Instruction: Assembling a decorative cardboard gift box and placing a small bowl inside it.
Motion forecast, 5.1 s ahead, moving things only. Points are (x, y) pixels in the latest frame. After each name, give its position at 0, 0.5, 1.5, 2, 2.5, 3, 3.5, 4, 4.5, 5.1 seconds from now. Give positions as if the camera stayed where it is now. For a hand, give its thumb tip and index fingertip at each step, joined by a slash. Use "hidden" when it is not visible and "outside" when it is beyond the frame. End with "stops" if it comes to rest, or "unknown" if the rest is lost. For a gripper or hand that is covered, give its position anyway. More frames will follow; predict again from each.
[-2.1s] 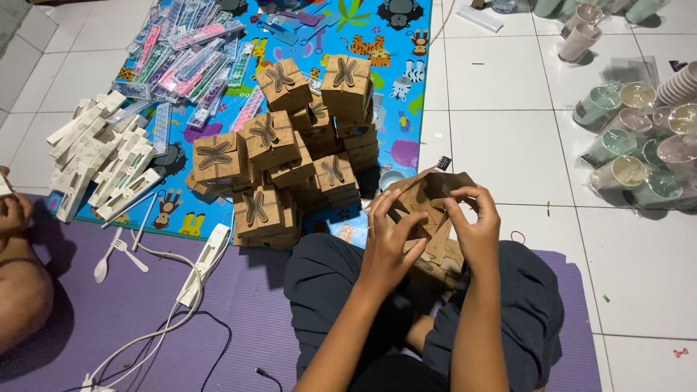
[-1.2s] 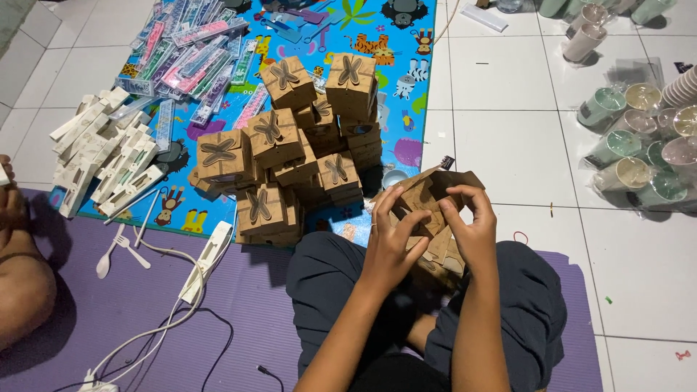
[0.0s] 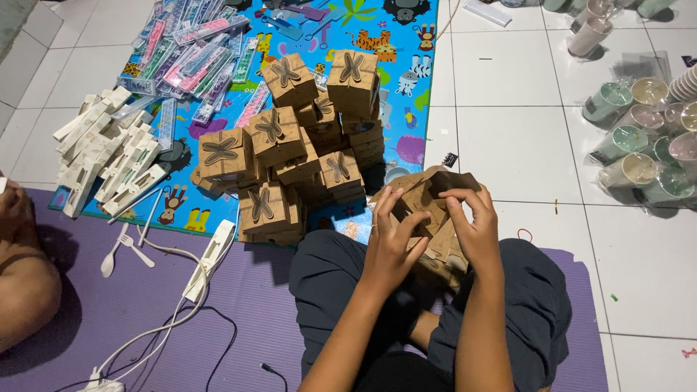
brown cardboard gift box: (431, 203) (431, 201) (439, 199) (441, 195) (442, 195) (445, 196) (442, 194) (441, 193) (436, 192) (431, 190)
left hand: (427, 237)/(428, 215) (424, 232)/(425, 212) (436, 228)/(442, 214) (436, 225)/(445, 212) (436, 225)/(447, 213) (438, 225)/(447, 215) (431, 223)/(443, 208) (433, 220)/(441, 206) (431, 215)/(438, 203) (427, 213)/(433, 200)
right hand: (448, 196)/(441, 195) (451, 195)/(453, 180) (462, 210)/(463, 209) (466, 205)/(456, 198) (467, 208)/(455, 201) (466, 210)/(462, 208) (465, 209)/(462, 206) (466, 206)/(460, 205) (463, 205)/(456, 203) (459, 202)/(452, 189)

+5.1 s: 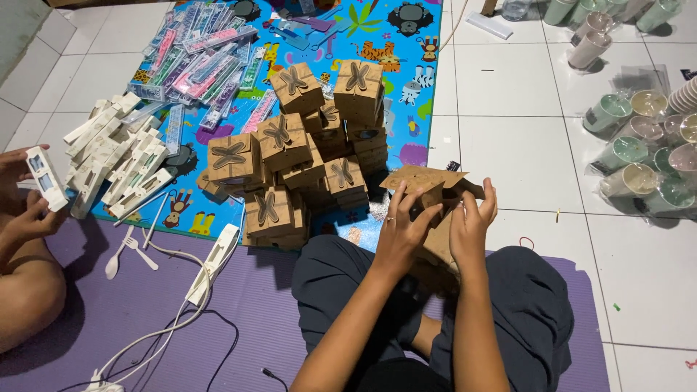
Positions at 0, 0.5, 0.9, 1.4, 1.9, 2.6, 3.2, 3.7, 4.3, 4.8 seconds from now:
brown cardboard gift box: (435, 197) (437, 201) (441, 192) (448, 180) (448, 188) (446, 194) (446, 189) (438, 193) (448, 215) (441, 183)
left hand: (431, 219)/(437, 207) (435, 224)/(444, 213) (437, 218)/(443, 203) (445, 218)/(446, 195) (444, 226)/(430, 188) (440, 233)/(433, 196) (440, 228)/(434, 196) (431, 229)/(421, 198) (431, 232)/(426, 195) (454, 232)/(415, 176)
right hand: (462, 209)/(455, 196) (464, 213)/(454, 207) (463, 198)/(463, 181) (474, 193)/(488, 173) (469, 202)/(475, 179) (455, 229)/(470, 187) (449, 227)/(459, 192) (453, 235)/(474, 187) (451, 248)/(489, 177) (420, 216)/(492, 175)

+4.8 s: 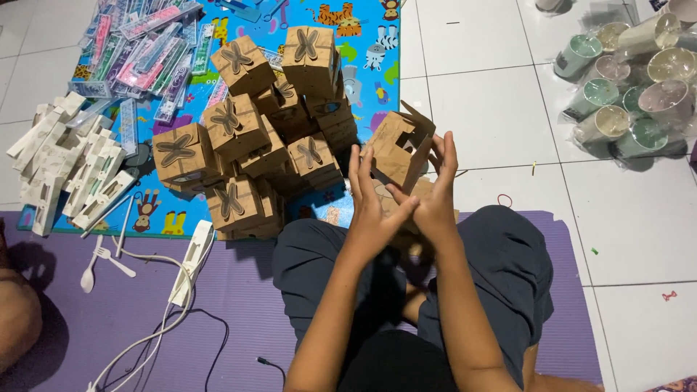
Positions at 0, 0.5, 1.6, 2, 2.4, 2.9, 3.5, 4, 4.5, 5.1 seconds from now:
brown cardboard gift box: (401, 151) (397, 155) (406, 163) (401, 162) (399, 161) (397, 159) (399, 158) (402, 158) (407, 156) (420, 178)
left hand: (419, 201)/(372, 147) (404, 197)/(364, 147) (405, 204)/(412, 176) (400, 200)/(406, 173) (399, 199)/(404, 172) (399, 197)/(403, 168) (401, 191)/(410, 169) (407, 191)/(419, 170) (409, 191)/(429, 173) (412, 222)/(413, 179)
right hand: (386, 188)/(452, 136) (386, 198)/(447, 138) (450, 165)/(457, 148) (444, 167)/(441, 159) (439, 172)/(436, 160) (438, 173)/(430, 165) (441, 175)/(432, 169) (438, 175)/(433, 169) (442, 175)/(442, 175) (478, 200)/(463, 184)

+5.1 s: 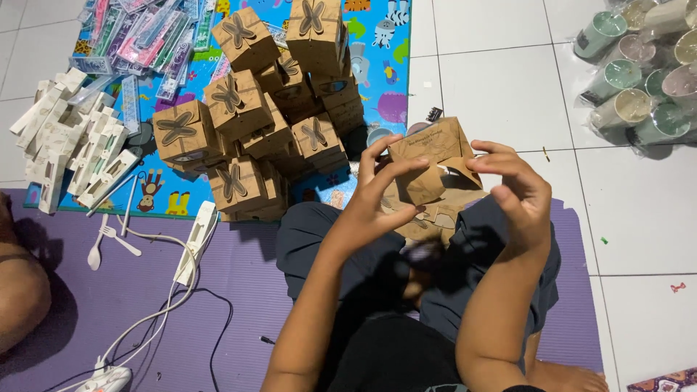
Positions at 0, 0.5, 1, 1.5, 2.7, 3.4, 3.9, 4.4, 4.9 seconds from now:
brown cardboard gift box: (431, 161) (430, 161) (424, 157) (425, 157) (429, 159) (429, 155) (418, 156) (414, 155) (411, 157)
left hand: (420, 207)/(424, 162) (418, 214)/(416, 171) (413, 209)/(413, 171) (414, 208)/(418, 170) (413, 212)/(433, 210) (417, 203)/(436, 202) (408, 205)/(423, 197) (403, 204)/(420, 187) (408, 206)/(420, 188)
right hand: (491, 185)/(477, 168) (450, 197)/(462, 163) (453, 189)/(453, 158) (454, 186)/(453, 159) (474, 175)/(462, 157) (463, 166)/(463, 149) (446, 169)/(455, 147) (436, 167)/(448, 146) (432, 166)/(447, 146)

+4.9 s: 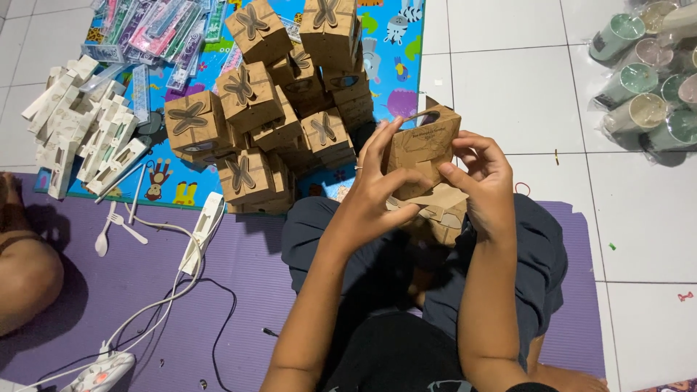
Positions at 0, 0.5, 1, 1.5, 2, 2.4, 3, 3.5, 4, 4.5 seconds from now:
brown cardboard gift box: (421, 154) (411, 155) (409, 147) (421, 142) (410, 141) (413, 138) (421, 154) (424, 173) (426, 166) (425, 165)
left hand: (417, 204)/(430, 185) (418, 195)/(415, 176) (415, 181)/(410, 166) (427, 190)/(422, 163) (419, 184)/(412, 164) (422, 184)/(415, 163) (419, 201)/(406, 139) (428, 212)/(432, 154) (434, 203)/(433, 154) (434, 203)/(428, 151)
right hand: (442, 164)/(458, 144) (457, 168)/(438, 152) (428, 175)/(427, 160) (446, 162)/(448, 152) (435, 162)/(438, 147) (433, 158)/(437, 153) (447, 164)/(454, 162) (443, 175)/(449, 169) (444, 179)/(453, 142) (435, 186)/(446, 139)

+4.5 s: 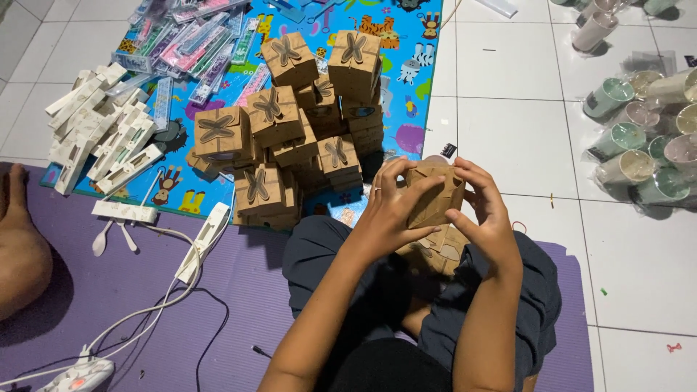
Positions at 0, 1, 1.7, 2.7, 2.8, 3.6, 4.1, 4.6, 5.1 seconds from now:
brown cardboard gift box: (435, 193) (434, 189) (434, 189) (437, 186) (436, 185) (435, 176) (431, 177) (436, 185) (435, 183)
left hand: (440, 229)/(439, 180) (436, 226)/(440, 175) (440, 222)/(438, 176) (444, 222)/(441, 176) (444, 222)/(442, 175) (444, 215)/(438, 165) (441, 216)/(441, 171) stops
right hand: (444, 213)/(456, 171) (434, 207)/(455, 164) (435, 201)/(456, 164) (445, 195)/(456, 163) (447, 192)/(459, 158) (448, 185)/(469, 153) (444, 189)/(452, 169) (455, 186)/(468, 177) (448, 184)/(459, 176)

